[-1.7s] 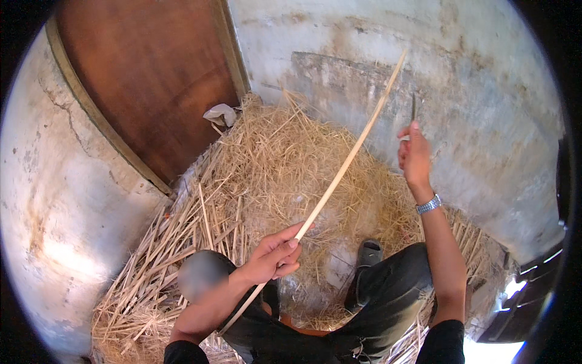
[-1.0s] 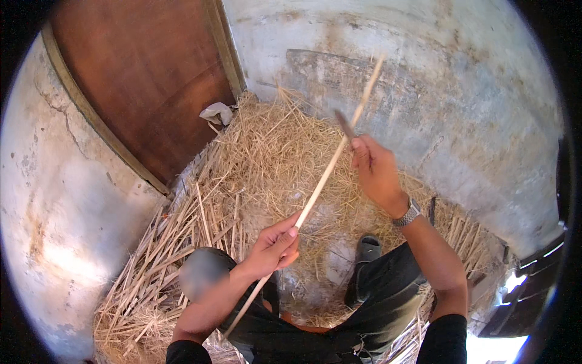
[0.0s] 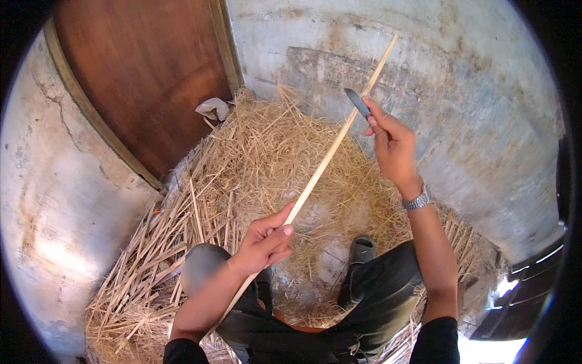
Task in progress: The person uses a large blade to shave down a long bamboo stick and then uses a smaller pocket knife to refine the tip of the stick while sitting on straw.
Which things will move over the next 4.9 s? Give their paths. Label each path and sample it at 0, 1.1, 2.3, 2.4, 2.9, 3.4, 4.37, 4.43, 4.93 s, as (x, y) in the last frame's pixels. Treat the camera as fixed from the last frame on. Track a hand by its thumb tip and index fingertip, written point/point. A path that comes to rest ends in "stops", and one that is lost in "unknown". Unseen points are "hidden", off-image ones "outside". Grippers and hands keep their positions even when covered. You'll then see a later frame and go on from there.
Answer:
long bamboo stick: (312, 183) (305, 199) (305, 189) (301, 186) (297, 183) (298, 181) (328, 189) (329, 188) (314, 183)
small knife with pink handle: (366, 112) (321, 170) (326, 142) (289, 193) (282, 192) (306, 166) (359, 132) (360, 131) (352, 132)
left hand: (288, 230)/(297, 201) (285, 243)/(293, 216) (290, 228)/(298, 202) (288, 224)/(293, 199) (285, 222)/(294, 201) (278, 219)/(291, 201) (264, 214)/(259, 198) (277, 229)/(277, 213) (298, 237)/(303, 214)
right hand: (371, 120)/(367, 100) (340, 184)/(329, 180) (336, 159)/(325, 141) (307, 204)/(291, 186) (301, 202)/(287, 194) (310, 183)/(300, 161) (350, 143)/(357, 118) (355, 141)/(361, 117) (359, 143)/(355, 126)

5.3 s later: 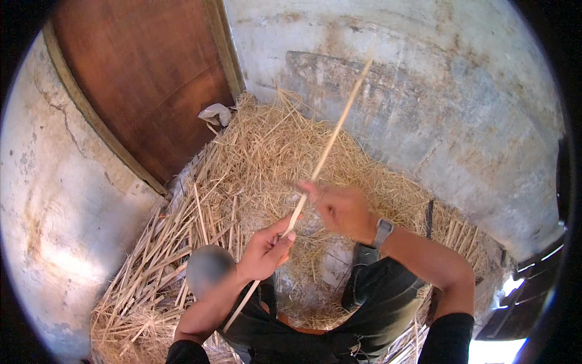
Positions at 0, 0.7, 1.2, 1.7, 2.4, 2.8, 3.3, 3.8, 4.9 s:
long bamboo stick: (306, 191) (309, 176) (311, 175) (307, 171) (313, 174) (312, 176) (299, 172) (291, 173) (303, 168)
small knife with pink handle: (303, 190) (281, 216) (291, 194) (278, 212) (326, 147) (319, 156) (282, 200) (307, 167) (311, 167)
left hand: (293, 237)/(300, 215) (290, 227)/(299, 207) (292, 232)/(299, 206) (290, 224)/(297, 204) (296, 230)/(305, 205) (294, 241)/(305, 202) (286, 238)/(295, 194) (283, 234)/(292, 193) (285, 224)/(288, 195)
right hand: (322, 193)/(313, 182) (306, 216)/(290, 201) (313, 198)/(304, 191) (305, 205)/(293, 195) (327, 172)/(317, 159) (322, 178)/(313, 162) (300, 209)/(286, 193) (306, 189)/(301, 166) (334, 169)/(314, 147)

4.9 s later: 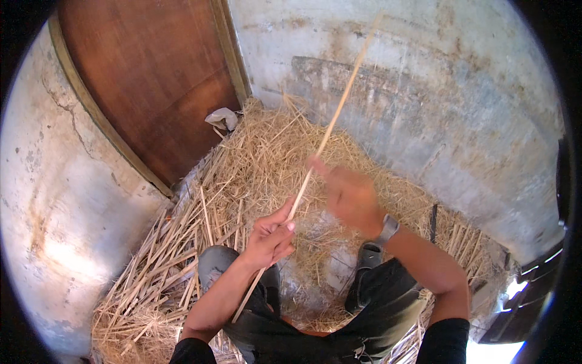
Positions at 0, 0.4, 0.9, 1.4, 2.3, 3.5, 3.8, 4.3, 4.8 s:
long bamboo stick: (310, 171) (317, 178) (310, 173) (328, 187) (312, 202) (316, 202) (313, 198) (299, 200) (297, 214)
small knife with pink handle: (318, 170) (294, 199) (286, 213) (356, 146) (310, 203) (399, 100) (377, 129) (304, 205) (309, 205)
left hand: (292, 225)/(296, 197) (294, 228)/(300, 201) (288, 221)/(298, 197) (302, 242)/(318, 228) (299, 226)/(308, 209) (300, 241)/(308, 219) (291, 237)/(303, 215) (291, 224)/(300, 210) (290, 234)/(299, 212)
right hand: (341, 172)/(321, 150) (321, 214)/(295, 195) (313, 218)/(292, 198) (344, 156)/(351, 130) (316, 210)/(326, 206) (392, 107)/(402, 122) (375, 130)/(380, 146) (304, 213)/(321, 214) (317, 203)/(330, 205)

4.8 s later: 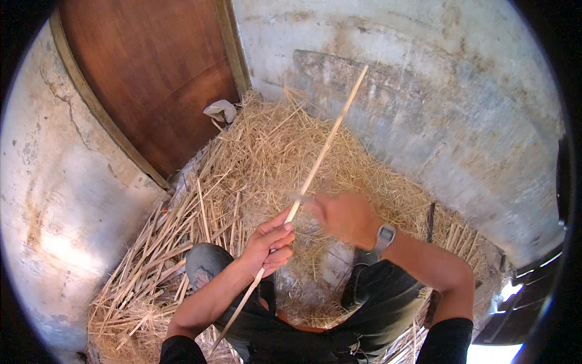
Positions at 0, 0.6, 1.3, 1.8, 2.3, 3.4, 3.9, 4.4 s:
long bamboo stick: (295, 208) (287, 212) (326, 214) (287, 233) (284, 244) (282, 240) stops
small knife with pink handle: (306, 199) (300, 199) (386, 131) (313, 184) (315, 173) (339, 141) (298, 187) (316, 161)
left hand: (288, 228)/(296, 206) (282, 225)/(291, 202) (307, 243)/(322, 229) (291, 218)/(305, 211) (295, 228)/(300, 216) (287, 223)/(302, 211) (287, 223)/(303, 208) (287, 222)/(301, 203)
right hand: (315, 198)/(328, 200) (308, 196)/(321, 201) (372, 138)/(366, 150) (313, 196)/(320, 198) (318, 183)/(333, 182) (348, 147)/(345, 147) (316, 200)/(300, 179) (330, 184)/(311, 165)

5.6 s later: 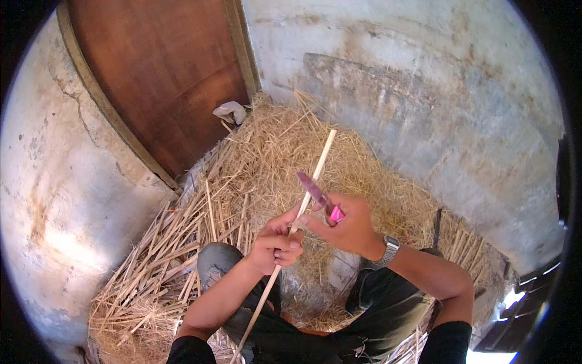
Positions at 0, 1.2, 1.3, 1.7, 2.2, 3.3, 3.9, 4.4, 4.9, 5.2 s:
long bamboo stick: (291, 235) (304, 233) (302, 234) (301, 236) (287, 224) (295, 228) (297, 234) (301, 222) (302, 228) (303, 227)
small knife with pink handle: (320, 197) (334, 165) (329, 178) (316, 198) (341, 176) (338, 171) (320, 184) (316, 186) (330, 191) (330, 190)
left hand: (292, 249)/(306, 204) (309, 234)/(318, 219) (307, 234)/(317, 222) (307, 232)/(315, 231) (292, 220)/(297, 201) (298, 226)/(307, 208) (304, 230)/(315, 213) (302, 229)/(314, 212) (310, 232)/(313, 210) (310, 230)/(313, 209)
right hand: (313, 212)/(320, 208) (348, 179)/(343, 179) (344, 193)/(334, 183) (329, 212)/(315, 189) (343, 192)/(333, 168) (347, 182)/(342, 154) (334, 206)/(321, 176) (324, 202)/(316, 170) (318, 208)/(332, 207) (320, 208)/(330, 212)

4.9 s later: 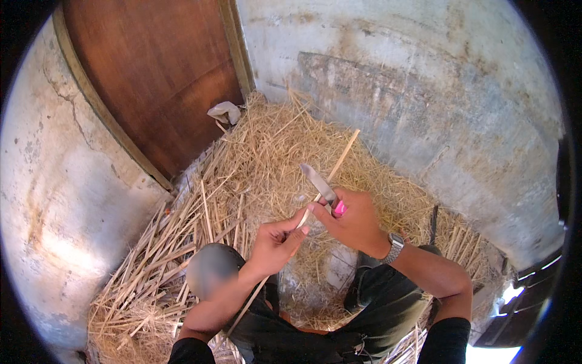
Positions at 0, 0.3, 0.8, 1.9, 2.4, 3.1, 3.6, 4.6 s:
long bamboo stick: (298, 227) (299, 227) (286, 221) (294, 232) (290, 227) (284, 231) (285, 223) (289, 234)
small knife with pink handle: (326, 190) (325, 189) (339, 163) (327, 185) (381, 143) (313, 205) (371, 145) (360, 143)
left hand: (306, 232)/(309, 209) (306, 230)/(308, 208) (292, 220)/(295, 199) (299, 238)/(300, 217) (294, 236)/(300, 212) (291, 231)/(299, 209) (288, 231)/(297, 209) (295, 231)/(302, 206)
right hand: (314, 207)/(328, 206) (316, 207)/(326, 211) (341, 175)/(347, 184) (330, 193)/(339, 192) (381, 139)/(380, 156) (315, 209)/(332, 207) (369, 142)/(378, 156) (359, 140)/(367, 146)

